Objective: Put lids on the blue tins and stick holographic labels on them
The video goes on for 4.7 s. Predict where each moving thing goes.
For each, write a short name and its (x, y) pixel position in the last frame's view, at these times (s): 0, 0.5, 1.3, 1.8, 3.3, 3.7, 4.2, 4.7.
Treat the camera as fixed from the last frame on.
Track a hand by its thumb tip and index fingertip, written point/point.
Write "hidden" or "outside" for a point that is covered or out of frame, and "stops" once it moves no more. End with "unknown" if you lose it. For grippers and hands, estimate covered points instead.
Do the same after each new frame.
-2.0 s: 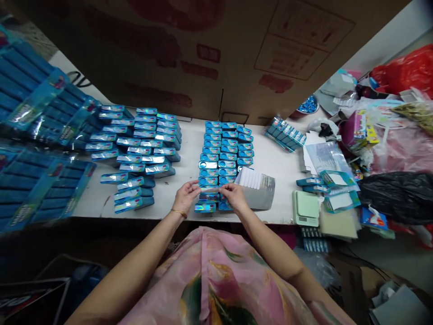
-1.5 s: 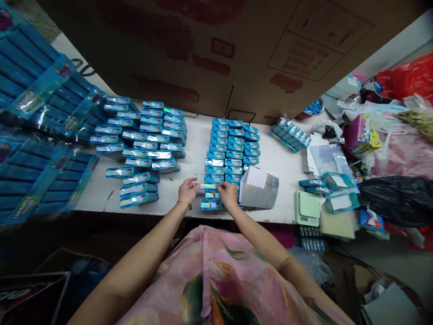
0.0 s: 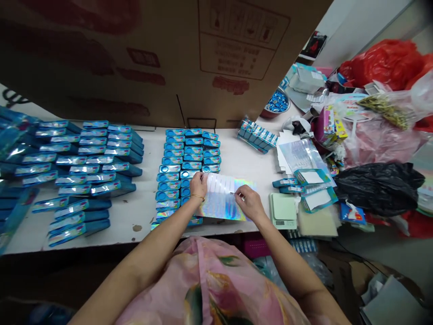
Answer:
holographic label sheet: (225, 197) (206, 197) (205, 201) (205, 201) (222, 201) (205, 211) (211, 200) (211, 200)
holographic label: hidden (172, 191) (149, 199) (160, 198) hidden hidden hidden hidden
left hand: (205, 175)/(206, 177) (157, 182)/(175, 182) (138, 195)/(147, 194) (151, 196)/(151, 191) (201, 179)/(201, 176) (173, 192)/(178, 186) (151, 194)/(159, 189) (143, 191)/(143, 185)
right hand: (236, 194)/(234, 195) (180, 193)/(184, 195) (152, 198)/(156, 201) (168, 196)/(168, 197) (232, 198)/(230, 199) (186, 194)/(187, 195) (158, 191)/(161, 190) (164, 189)/(166, 191)

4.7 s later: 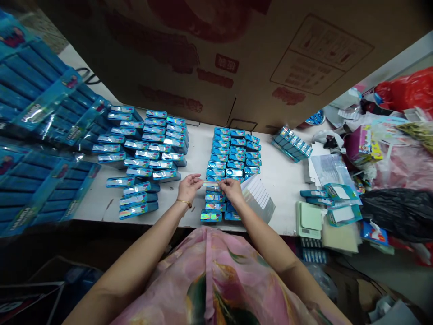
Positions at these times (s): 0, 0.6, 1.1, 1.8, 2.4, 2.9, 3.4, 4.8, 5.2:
holographic label sheet: (258, 199) (258, 199) (252, 202) (245, 198) (229, 208) (226, 208) (221, 208) (221, 208) (224, 209)
holographic label: hidden hidden hidden hidden hidden (247, 183) (221, 177) (215, 172) (215, 172)
left hand: (205, 181)/(201, 176) (207, 178)/(203, 173) (206, 182)/(209, 175) (235, 179)/(227, 175) (215, 191)/(208, 190) (207, 189)/(204, 183) (218, 179)/(214, 173) (204, 169)/(206, 166) (231, 189)/(229, 190)
right hand: (220, 182)/(218, 184) (221, 179)/(221, 177) (264, 184)/(261, 178) (261, 180)/(258, 176) (246, 191)/(241, 186) (252, 179)/(252, 179) (230, 173)/(231, 175) (233, 175)/(227, 170) (242, 191)/(239, 186)

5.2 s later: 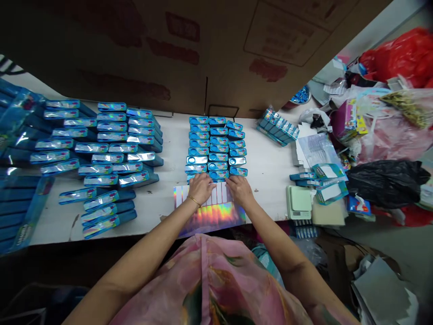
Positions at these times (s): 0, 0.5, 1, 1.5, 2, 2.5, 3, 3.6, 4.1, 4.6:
holographic label: hidden hidden hidden (211, 172) (191, 160) (192, 159) (197, 159) (197, 159) hidden hidden
holographic label: hidden hidden hidden hidden hidden hidden hidden (236, 186) (214, 166) (192, 150)
left hand: (215, 185)/(213, 187) (214, 184)/(212, 185) (213, 182)/(210, 182) (199, 171)/(205, 169) (183, 159)/(179, 153) (185, 160)/(183, 154) (223, 181)/(221, 176) (225, 179)/(223, 180) (204, 161)/(204, 162) (184, 150)/(178, 145)
right hand: (227, 185)/(224, 180) (234, 181)/(230, 182) (229, 188)/(225, 188) (222, 169)/(223, 170) (199, 158)/(200, 160) (200, 159)/(199, 157) (235, 171)/(230, 166) (238, 185)/(236, 187) (221, 163)/(223, 164) (200, 148)/(200, 151)

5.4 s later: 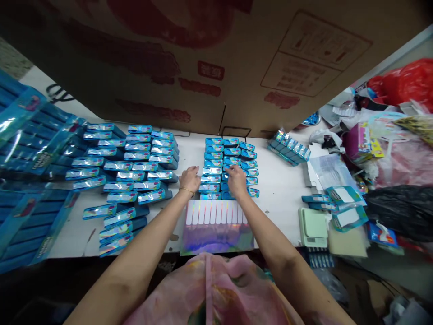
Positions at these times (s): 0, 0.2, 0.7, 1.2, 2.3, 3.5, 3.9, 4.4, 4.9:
holographic label sheet: (218, 226) (218, 226) (220, 222) (220, 221) (214, 221) (213, 223) (214, 217) (213, 214) (217, 220)
holographic label: hidden hidden hidden (250, 204) (207, 164) (212, 162) (212, 162) hidden hidden
left hand: (200, 173)/(203, 168) (232, 193)/(231, 187) (240, 199)/(237, 201) (241, 198)/(238, 200) (199, 161)/(197, 163) (198, 194)/(195, 185) (216, 197)/(218, 185) (188, 206)/(175, 195) (186, 219)/(175, 198)
right hand: (231, 174)/(223, 169) (255, 190)/(248, 185) (252, 207)/(247, 205) (254, 207)/(250, 207) (214, 161)/(213, 163) (218, 211)/(216, 193) (224, 189)/(217, 186) (249, 209)/(246, 207) (252, 215)/(251, 198)

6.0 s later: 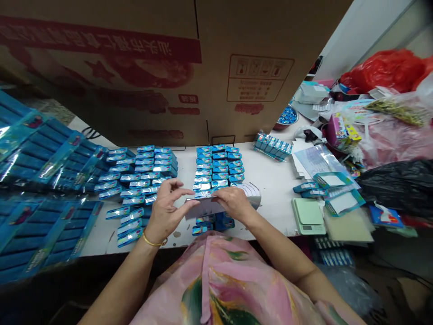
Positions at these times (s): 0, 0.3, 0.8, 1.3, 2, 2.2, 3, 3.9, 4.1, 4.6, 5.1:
holographic label sheet: (220, 200) (206, 217) (228, 208) (232, 206) (225, 204) stops
left hand: (197, 200)/(195, 192) (194, 197)/(197, 197) (199, 180)/(197, 184) (203, 178)/(202, 182) (190, 160)/(193, 162) (191, 160)/(191, 159) (192, 164)/(194, 166) (195, 165)/(195, 163) (190, 151)/(193, 154) (194, 151)/(191, 150) unknown
right hand: (211, 201)/(207, 197) (217, 200)/(213, 198) (250, 176)/(249, 180) (204, 184)/(200, 181) (201, 159)/(202, 162) (201, 158)/(202, 160) (203, 160)/(202, 159) (205, 154)/(205, 155) (202, 153)/(203, 154) (202, 152)/(204, 153) (206, 153)/(206, 155)

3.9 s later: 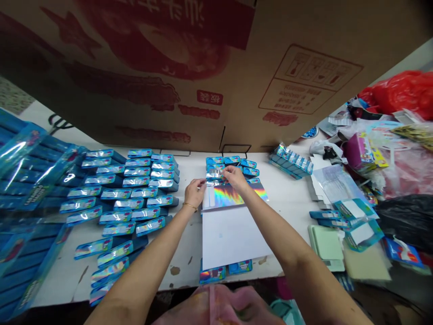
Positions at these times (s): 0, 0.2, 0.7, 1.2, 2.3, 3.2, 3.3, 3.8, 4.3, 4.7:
holographic label sheet: (235, 227) (235, 227) (235, 227) (235, 227) (236, 233) (238, 235) (238, 235) (238, 235) (238, 235) (251, 234)
holographic label: (215, 176) (213, 172) (211, 166) (211, 167) hidden hidden hidden hidden hidden hidden
left hand: (207, 184)/(207, 180) (204, 165)/(205, 167) (206, 165)/(202, 161) unknown
right hand: (222, 172)/(223, 174) (219, 170)/(219, 171) (217, 166)/(218, 168) (219, 167)/(219, 168) (221, 195)/(217, 193) (219, 165)/(220, 167) (217, 162)/(219, 165) (218, 158)/(218, 159) (220, 166)/(215, 160) (267, 203)/(257, 199)

